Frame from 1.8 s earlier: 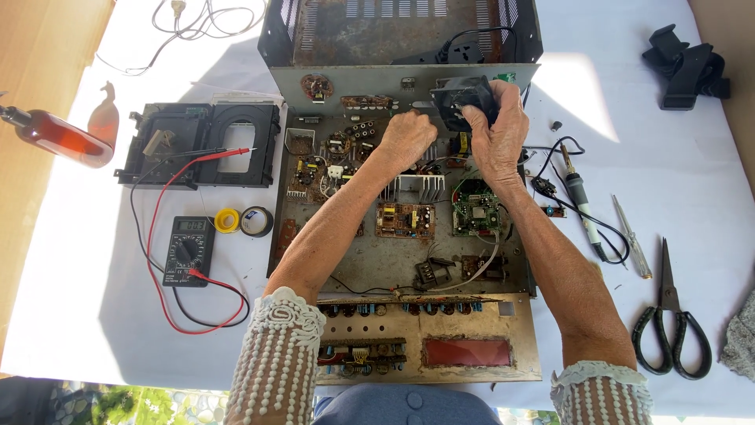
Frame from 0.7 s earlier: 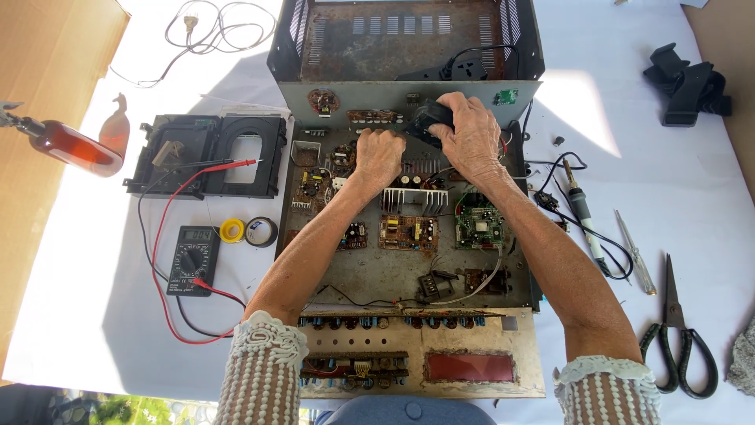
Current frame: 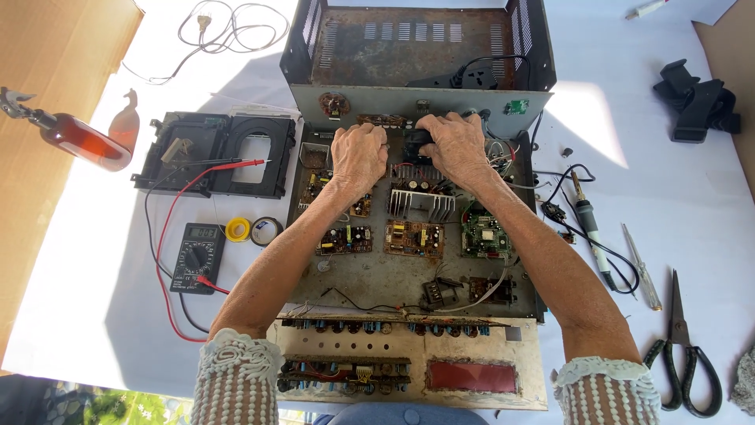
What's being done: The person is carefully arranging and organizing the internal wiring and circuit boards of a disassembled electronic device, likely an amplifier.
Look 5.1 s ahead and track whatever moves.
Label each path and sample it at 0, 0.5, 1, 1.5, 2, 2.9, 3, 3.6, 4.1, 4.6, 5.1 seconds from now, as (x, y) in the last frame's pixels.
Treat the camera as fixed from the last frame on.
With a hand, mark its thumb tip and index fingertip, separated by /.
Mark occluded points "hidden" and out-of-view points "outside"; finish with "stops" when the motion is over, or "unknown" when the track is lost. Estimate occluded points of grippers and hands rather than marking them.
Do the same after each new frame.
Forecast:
left hand: (382, 150)/(381, 145) (377, 155)/(377, 149) (394, 142)/(395, 139) (411, 127)/(408, 132) (405, 128)/(402, 131) (365, 135)/(366, 140) (364, 137)/(366, 140) (293, 182)/(298, 182) (245, 231)/(246, 229) (252, 235)/(259, 230) (248, 233)/(254, 223)
right hand: (422, 145)/(422, 131) (419, 147)/(418, 129) (414, 147)/(416, 129) (419, 153)/(420, 122) (420, 152)/(416, 119) (405, 155)/(404, 119) (405, 156)/(404, 120) (413, 150)/(413, 118) (489, 219)/(488, 190) (558, 249)/(560, 231) (572, 255)/(570, 242)

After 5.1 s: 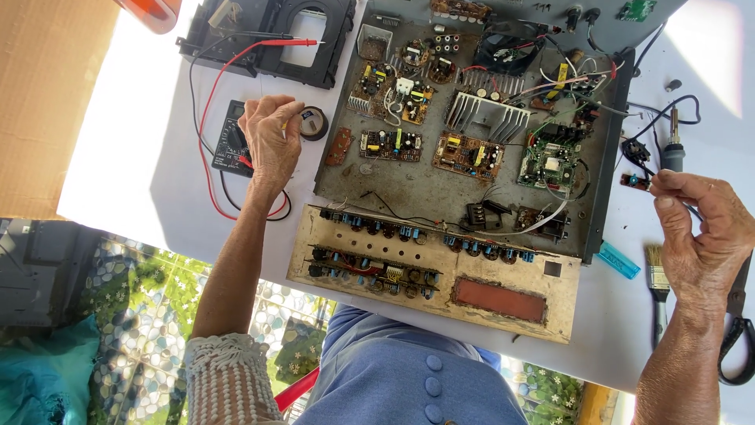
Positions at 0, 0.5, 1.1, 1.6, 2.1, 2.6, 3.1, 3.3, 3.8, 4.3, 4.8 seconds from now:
white wire: (589, 102) (589, 102) (589, 102) (589, 102) (589, 102) (589, 102) (589, 102) (589, 102) (601, 63) (641, 80) (641, 80)
thin green wire: hidden hidden hidden hidden (577, 110) (577, 110) (577, 110) (577, 110) (577, 110) (577, 110) (556, 149)
left hand: (297, 115)/(304, 104) (305, 123)/(311, 120) (367, 186)/(368, 169) (353, 175)/(352, 151) (508, 210)/(534, 186) (541, 132)/(542, 126) (525, 81)/(539, 69) (519, 83)/(534, 72) (516, 86)/(532, 77) (524, 94)/(539, 84) (542, 110)/(560, 99)
right hand: (663, 189)/(666, 173) (651, 187)/(651, 173) (629, 193)/(634, 180) (658, 181)/(659, 174) (754, 198)/outside (705, 140)/(706, 131) (611, 61)/(607, 49) (588, 70)/(634, 56) (613, 64)/(632, 36) (635, 92)/(641, 77) (547, 176)/(554, 171)

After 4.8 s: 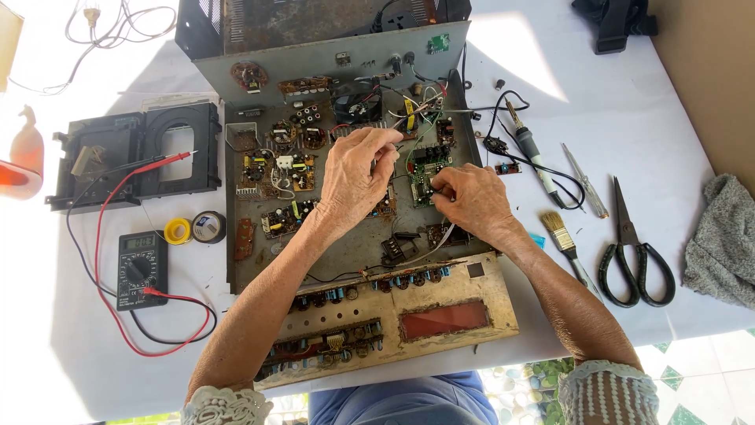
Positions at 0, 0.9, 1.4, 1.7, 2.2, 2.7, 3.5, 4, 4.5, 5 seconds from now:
thin green wire: (420, 177) (465, 168) (455, 174) (460, 171) (474, 168) (489, 170) (505, 160) (507, 155) (505, 161) (503, 155)
left hand: (393, 152)/(400, 139) (431, 155)/(426, 161) (445, 162)/(441, 167) (439, 158)/(438, 169) (447, 199)/(451, 177) (487, 183)/(477, 186) (504, 168)/(491, 176) (503, 164)/(490, 173) (497, 171)/(489, 175) (498, 168)/(491, 171)
right hand: (434, 197)/(437, 190) (471, 171)/(473, 161) (449, 176)/(455, 171) (464, 175)/(469, 174) (484, 166)/(485, 158) (487, 167)/(491, 168) (510, 148)/(506, 155) (509, 149)/(508, 154) (516, 156)/(513, 156) (515, 147)/(511, 145)

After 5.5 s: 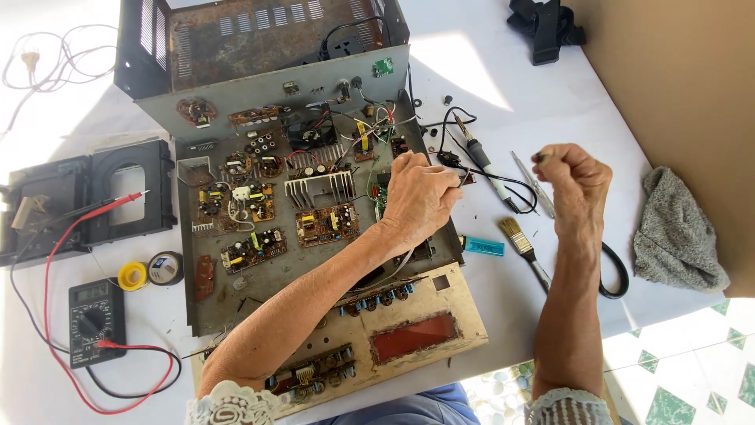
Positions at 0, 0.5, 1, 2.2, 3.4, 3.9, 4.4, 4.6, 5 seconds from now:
white wire: (399, 123) (399, 123) (399, 123) (399, 123) (399, 123) (399, 123) (378, 124) stops
thin green wire: (460, 181) (421, 179) (393, 164) stops
left hand: (455, 186)/(442, 202) (428, 184)/(429, 189) (355, 162)/(365, 176) (319, 189)/(321, 179) (319, 184)/(318, 183) (321, 185)/(318, 188) (312, 181)/(311, 183) (319, 185)/(317, 187) (322, 184)/(317, 186)
right hand: (543, 158)/(537, 155) (576, 380)/(571, 375) (570, 370)/(569, 369) (380, 200)/(389, 203) (400, 158)/(408, 129) (411, 144)/(416, 150) (382, 100)/(402, 106) (386, 112)/(397, 101) (392, 113)/(390, 92)

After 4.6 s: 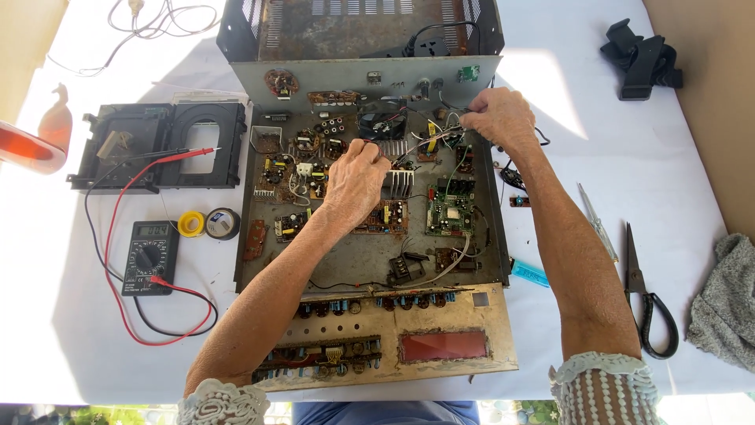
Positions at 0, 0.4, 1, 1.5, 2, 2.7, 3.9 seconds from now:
white wire: (451, 129) (451, 130) (451, 130) (442, 132) (430, 119) (421, 116) (421, 112)
left hand: (380, 175)/(379, 176) (383, 174)/(378, 175) (385, 173)/(380, 172) (385, 173)/(380, 171) (377, 171)/(378, 172) (386, 158)/(385, 149) (396, 136)/(403, 137)
right hand: (461, 117)/(474, 107) (469, 118)/(472, 97) (460, 178)/(461, 183) (455, 130)/(456, 120) (429, 120)/(434, 125) (417, 102)/(422, 126) (450, 121)/(435, 114)

